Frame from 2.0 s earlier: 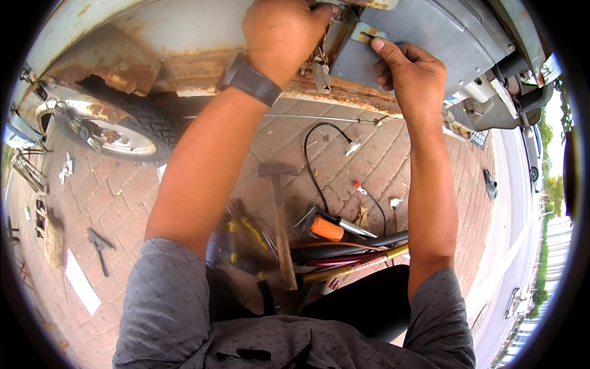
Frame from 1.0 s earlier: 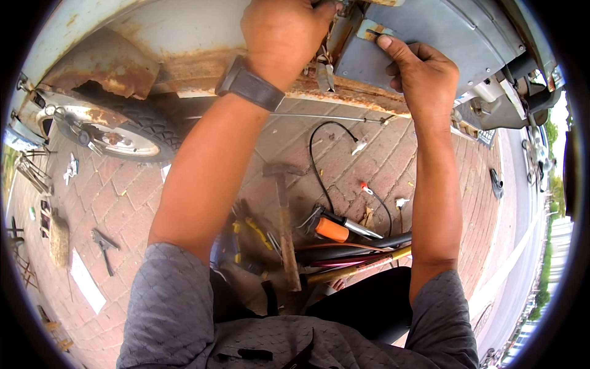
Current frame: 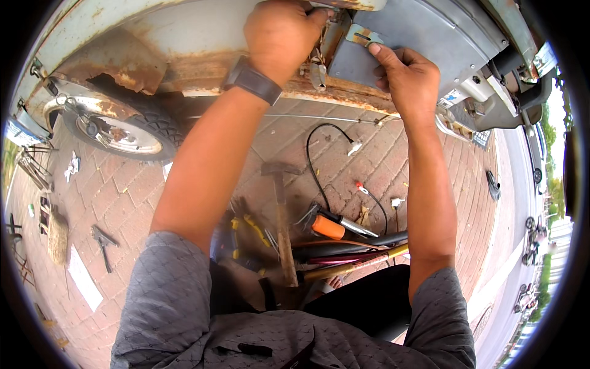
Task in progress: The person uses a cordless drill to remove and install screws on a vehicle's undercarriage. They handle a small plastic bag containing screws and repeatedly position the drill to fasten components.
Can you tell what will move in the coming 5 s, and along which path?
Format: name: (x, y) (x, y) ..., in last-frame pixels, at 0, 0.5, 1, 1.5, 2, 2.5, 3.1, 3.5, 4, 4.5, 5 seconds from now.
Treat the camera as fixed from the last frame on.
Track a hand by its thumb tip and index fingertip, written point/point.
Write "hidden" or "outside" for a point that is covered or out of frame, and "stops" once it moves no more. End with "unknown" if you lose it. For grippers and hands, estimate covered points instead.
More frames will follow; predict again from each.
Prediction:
rusty light-blue slotted metal latch plate: (363, 37) (363, 36) (358, 34) (297, 116) (293, 121) (306, 166) (314, 194) (317, 197) (313, 181) (363, 126) (314, 112)
small green metal latch base: hidden hidden hidden (252, 142) hidden hidden hidden hidden hidden hidden (274, 115)
left hand: (329, 14)/(311, 20) (326, 12)/(306, 17) (319, 34)/(316, 13) (305, 34)/(315, 66) (283, 1)/(298, 68) (337, 37)/(333, 103) (364, 61)/(353, 125) (368, 60)/(358, 128) (353, 31)/(351, 104) (302, 17)/(337, 104) (258, 115)/(290, 100)
right hand: (372, 45)/(380, 63) (371, 46)/(381, 59) (372, 41)/(364, 47) (349, 89)/(320, 97) (328, 118)/(301, 129) (334, 183)/(333, 202) (350, 224)/(336, 221) (350, 223)/(333, 219) (356, 207)/(324, 202) (357, 171)/(323, 154) (353, 134)/(328, 114)

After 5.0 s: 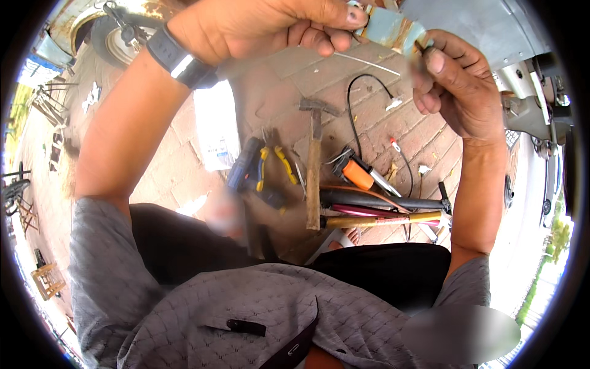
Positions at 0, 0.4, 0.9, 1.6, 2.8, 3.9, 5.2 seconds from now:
rusty light-blue slotted metal latch plate: (395, 31) (379, 40) (290, 72) (206, 118) (277, 107) stops
small bent metal hook: hidden hidden hidden (331, 159) (256, 110) hidden hidden
left hand: (350, 11)/(373, 15) (347, 19)/(350, 20) (334, 6)/(328, 9) (206, 103)/(203, 108) (219, 156)/(220, 157) unknown
right hand: (435, 54)/(408, 36) (406, 58)/(393, 53) (377, 63)/(370, 55) (325, 165)/(324, 160) (281, 199)/(283, 191) unknown

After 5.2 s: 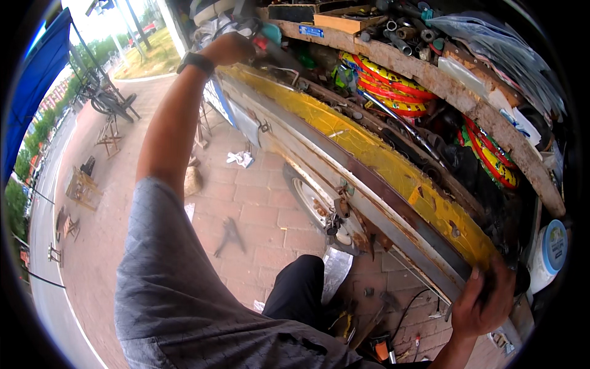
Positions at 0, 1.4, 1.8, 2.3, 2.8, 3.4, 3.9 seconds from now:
left hand: (253, 54)/(254, 55) (265, 71)/(270, 67) (271, 75)/(280, 76) (276, 78)/(280, 74) (287, 76)/(290, 74) (281, 44)/(282, 56) (305, 73)/(304, 67)
right hand: (483, 271)/(499, 257) (476, 278)/(496, 262) (476, 279)/(497, 263) (477, 277)/(495, 261) (475, 278)/(495, 262) (469, 279)/(492, 261) (447, 292)/(463, 269)

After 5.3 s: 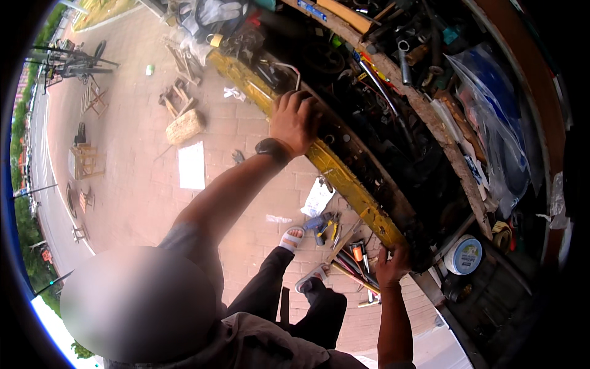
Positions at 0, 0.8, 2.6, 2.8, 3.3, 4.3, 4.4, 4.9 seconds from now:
silver drill bit: hidden hidden (321, 217) (312, 247) (325, 250) hidden hidden hidden
left hand: (317, 114)/(315, 98) (323, 125)/(319, 111) (317, 116)/(314, 112) (317, 112)/(313, 110) (311, 101)/(307, 95) (348, 207)/(346, 206) (350, 207)/(348, 207) (352, 231)/(343, 231)
right hand: (384, 247)/(392, 247) (357, 184)/(361, 179) (320, 227)/(317, 227) (312, 254)/(309, 252) (324, 255)/(320, 252) (321, 241)/(322, 237) (318, 239)/(320, 234) (317, 227)/(322, 221)

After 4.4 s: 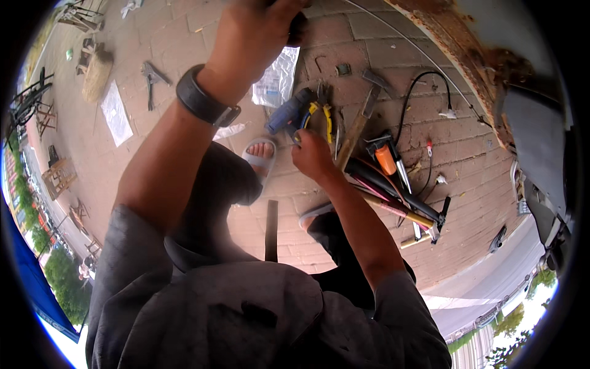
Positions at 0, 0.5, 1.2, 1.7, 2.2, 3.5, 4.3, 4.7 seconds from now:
blue cordless drill: (290, 112) (291, 111) (320, 131) (448, 210) (447, 230) (426, 203) (385, 207) (378, 205)
silver drill bit: hidden hidden hidden (364, 36) (402, 89) (387, 93) (364, 60) hidden
left hand: outside/(301, 10) (331, 52)/(304, 71) (308, 46)/(329, 39) (373, 43)/(388, 36) (408, 60)/(416, 82) (388, 71)/(416, 110) (379, 56)/(392, 94) (381, 56)/(386, 92)
right hand: (296, 144)/(299, 135) (297, 127)/(303, 113) (316, 158)/(324, 132) (415, 226)/(431, 186) (423, 234)/(434, 212) (418, 219)/(412, 169) (346, 199)/(366, 189) (344, 197)/(373, 176)

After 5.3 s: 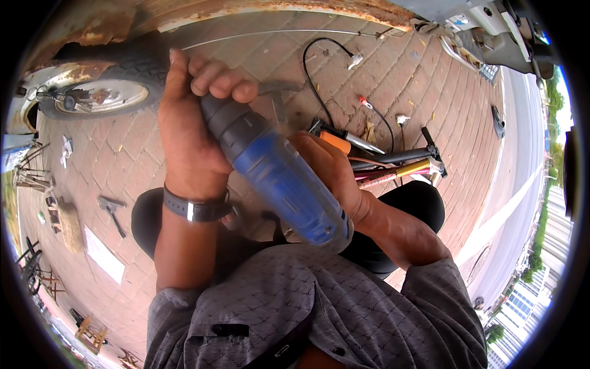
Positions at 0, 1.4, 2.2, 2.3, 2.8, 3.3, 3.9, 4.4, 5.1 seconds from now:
blue cordless drill: (280, 177) (223, 158) (269, 177) (271, 178) (266, 181) (271, 182) (273, 182) (237, 186) (285, 188)
left hand: (171, 51)/(188, 72) (180, 129)/(188, 132) (215, 200)/(214, 185) (217, 203)/(214, 189) (218, 198)/(214, 191) (219, 209)/(214, 201) (221, 196)/(219, 191) (207, 198)/(210, 188) (226, 209)/(241, 185)
right hand: (276, 188)/(279, 151) (247, 173)/(247, 155) (227, 195)/(229, 179) (228, 197)/(232, 184) (225, 196)/(227, 189) (225, 195)/(230, 187) (232, 194)/(231, 185) (256, 205)/(248, 175) (289, 221)/(284, 180)

